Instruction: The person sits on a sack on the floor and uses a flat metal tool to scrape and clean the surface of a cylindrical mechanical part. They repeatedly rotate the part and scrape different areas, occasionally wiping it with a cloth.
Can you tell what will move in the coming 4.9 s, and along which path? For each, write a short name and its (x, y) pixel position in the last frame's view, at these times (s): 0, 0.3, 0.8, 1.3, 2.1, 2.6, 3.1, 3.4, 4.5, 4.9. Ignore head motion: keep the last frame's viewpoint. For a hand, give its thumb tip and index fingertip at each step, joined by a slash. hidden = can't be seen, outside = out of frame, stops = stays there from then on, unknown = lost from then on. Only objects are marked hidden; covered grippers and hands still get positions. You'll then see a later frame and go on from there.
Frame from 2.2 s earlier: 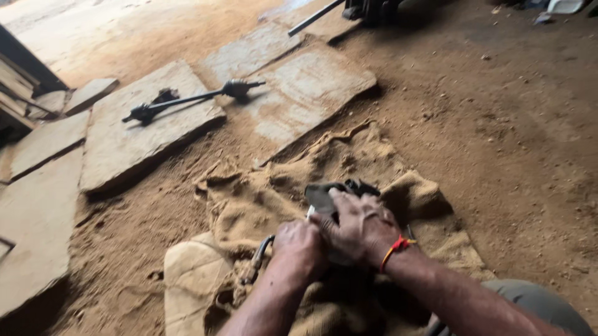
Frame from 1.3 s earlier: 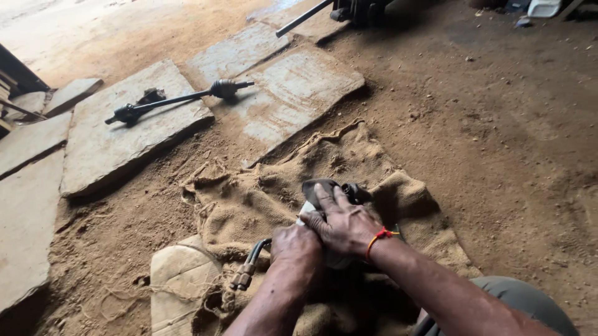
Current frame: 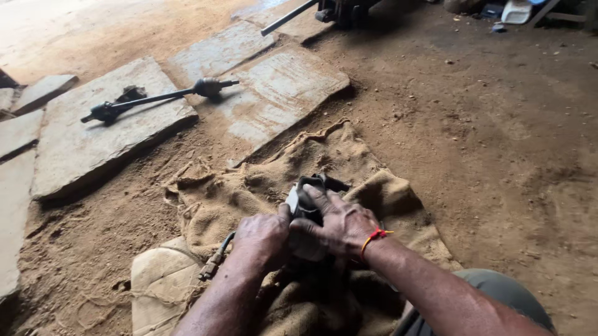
cylindrical metal mechanical part: (309, 229) (310, 224) (302, 216) (309, 220) (306, 219) (312, 228) (312, 226) (311, 226) (239, 223) (241, 223)
dark wiping cloth: (311, 203) (303, 220) (319, 157) (319, 159) (315, 167) (329, 168) (326, 165) (325, 164) (288, 217) (291, 210)
left hand: (284, 240)/(278, 213) (281, 229)/(276, 206) (273, 224)/(274, 203) (270, 219)/(274, 210) (275, 213)/(265, 228) (294, 230)/(262, 200) (248, 259)/(259, 273) (255, 264)/(260, 268) (196, 224)/(200, 234) (201, 225)/(208, 243)
right hand: (295, 226)/(308, 185) (311, 228)/(296, 197) (329, 164)/(320, 141) (323, 167)/(320, 154) (317, 178)/(326, 179) (324, 166)/(323, 172) (321, 165)/(321, 167) (318, 164)/(317, 165) (287, 212)/(282, 226) (290, 204)/(284, 205)

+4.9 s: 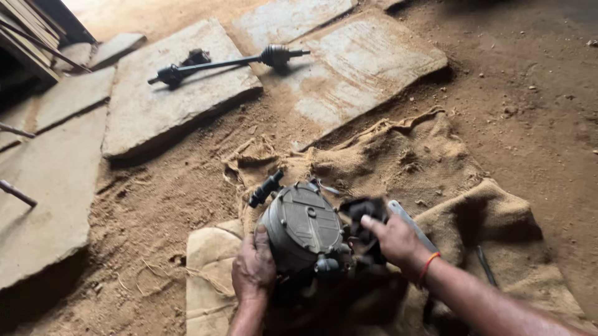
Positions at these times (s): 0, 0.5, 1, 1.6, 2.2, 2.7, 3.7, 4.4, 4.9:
cylindrical metal mechanical part: (303, 229) (308, 230) (315, 232) (318, 235) (335, 260) (312, 236) (328, 238) (353, 244) (352, 274)
dark wiping cloth: (364, 224) (328, 233) (361, 188) (375, 239) (337, 236) (388, 277) (374, 296) (382, 201) (364, 202)
left hand: (261, 228)/(263, 244) (284, 231)/(273, 241) (281, 234)/(278, 250) (291, 238)/(285, 250) (302, 255)/(304, 241) (278, 236)/(274, 233) (320, 186)/(296, 188) (365, 313)/(360, 314) (362, 310)/(355, 305)
right hand: (364, 218)/(355, 216) (350, 259)/(320, 223) (379, 211)/(353, 193) (389, 261)/(375, 245) (335, 285)/(318, 247) (394, 302)/(386, 287) (372, 247)/(346, 271) (406, 197)/(370, 206) (378, 205)/(356, 199)

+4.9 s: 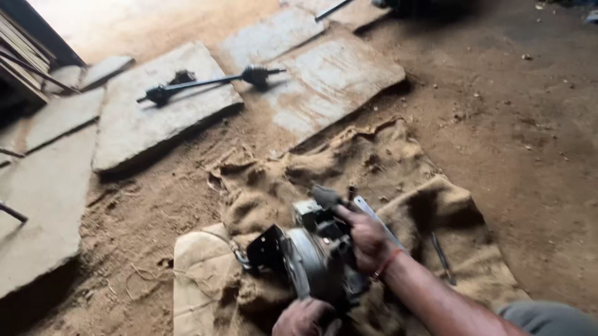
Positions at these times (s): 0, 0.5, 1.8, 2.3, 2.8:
dark wiping cloth: (329, 201) (334, 202) (405, 177) stops
flat metal scraper blade: (385, 233) hidden (392, 238) (401, 246) (435, 186)
left hand: (326, 295)/(321, 291) (274, 228)/(255, 218) (284, 236)/(270, 223) (280, 239)/(267, 222) (273, 248)/(254, 228)
right hand: (335, 200)/(317, 196) (338, 198)/(327, 199) (387, 250)/(401, 233) (391, 256)/(408, 245) (429, 170)/(421, 186)

